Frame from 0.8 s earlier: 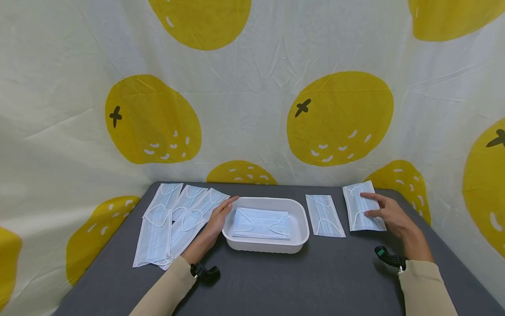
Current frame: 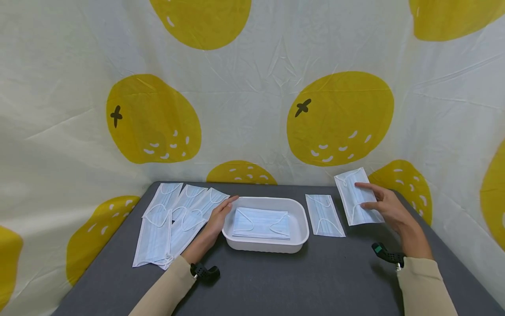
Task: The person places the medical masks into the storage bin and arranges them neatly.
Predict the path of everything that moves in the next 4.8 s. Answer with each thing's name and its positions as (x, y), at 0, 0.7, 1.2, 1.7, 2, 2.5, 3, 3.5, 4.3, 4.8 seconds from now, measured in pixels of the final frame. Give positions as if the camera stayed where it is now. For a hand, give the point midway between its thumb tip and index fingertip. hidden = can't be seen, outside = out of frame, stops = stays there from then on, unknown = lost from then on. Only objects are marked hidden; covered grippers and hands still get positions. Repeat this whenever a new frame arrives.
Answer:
light blue medical mask: (357, 197) (349, 190) (342, 189) (335, 190) (331, 190) (324, 190) (315, 192) (303, 192) (273, 208) (269, 215)
right hand: (363, 195) (354, 188) (347, 189) (341, 189) (338, 190) (331, 190) (322, 191) (310, 193) (282, 207) (273, 214)

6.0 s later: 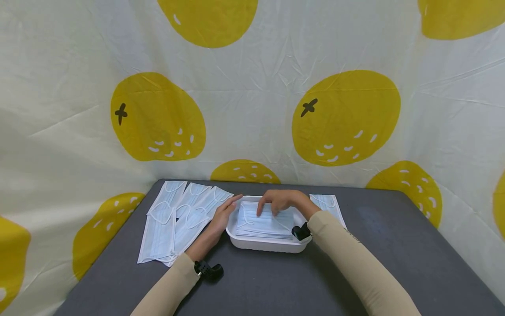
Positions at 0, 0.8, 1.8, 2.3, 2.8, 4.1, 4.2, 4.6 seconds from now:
right hand: (272, 215) (268, 212) (270, 207) (281, 203) (299, 201) (335, 202) (336, 202) (339, 205)

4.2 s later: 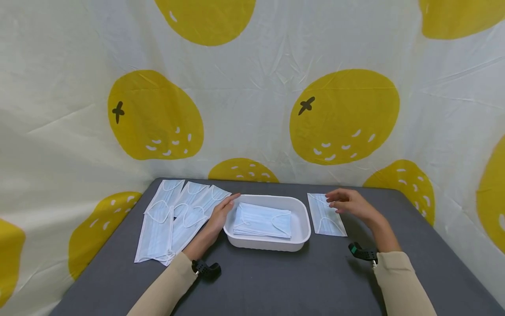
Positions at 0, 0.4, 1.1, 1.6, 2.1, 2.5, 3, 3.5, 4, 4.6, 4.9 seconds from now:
light blue medical mask: (326, 214) (326, 214) (326, 214) (328, 216) (329, 217) (332, 217) (329, 216) (332, 216) (335, 213) (334, 210) (334, 208)
right hand: (334, 201) (337, 204) (342, 210) (341, 213) (343, 214) (342, 213) (338, 211) (338, 210) (338, 208) (337, 203) (337, 201)

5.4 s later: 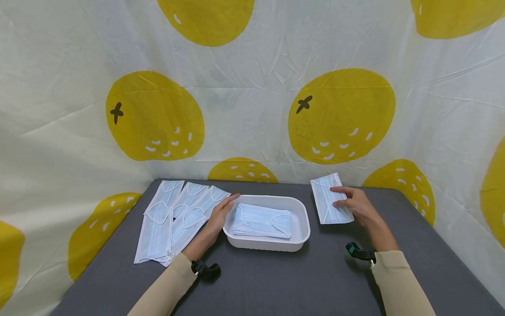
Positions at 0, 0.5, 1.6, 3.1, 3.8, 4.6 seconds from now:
light blue medical mask: (331, 199) (331, 197) (331, 193) (321, 190) (315, 191) (307, 193)
right hand: (337, 197) (337, 195) (337, 190) (328, 188) (322, 189) (313, 191)

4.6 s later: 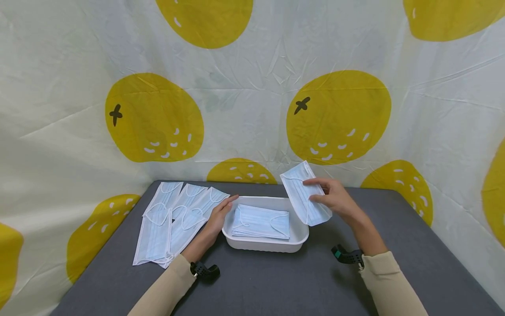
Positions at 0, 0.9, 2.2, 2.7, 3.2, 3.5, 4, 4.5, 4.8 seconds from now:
light blue medical mask: (305, 194) (294, 200) (272, 211) (266, 216) (262, 217) stops
right hand: (312, 192) (301, 198) (278, 209) (270, 213) (265, 214) (267, 214) (266, 213) (267, 213) (269, 206)

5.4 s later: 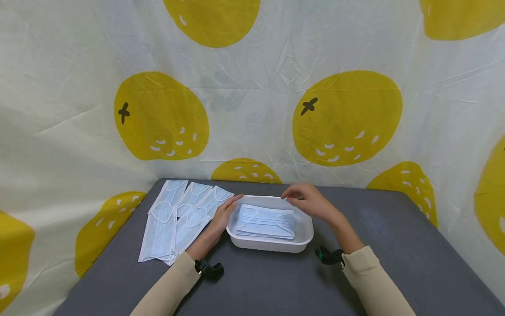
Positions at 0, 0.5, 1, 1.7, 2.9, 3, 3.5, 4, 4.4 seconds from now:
right hand: (290, 200) (301, 200) stops

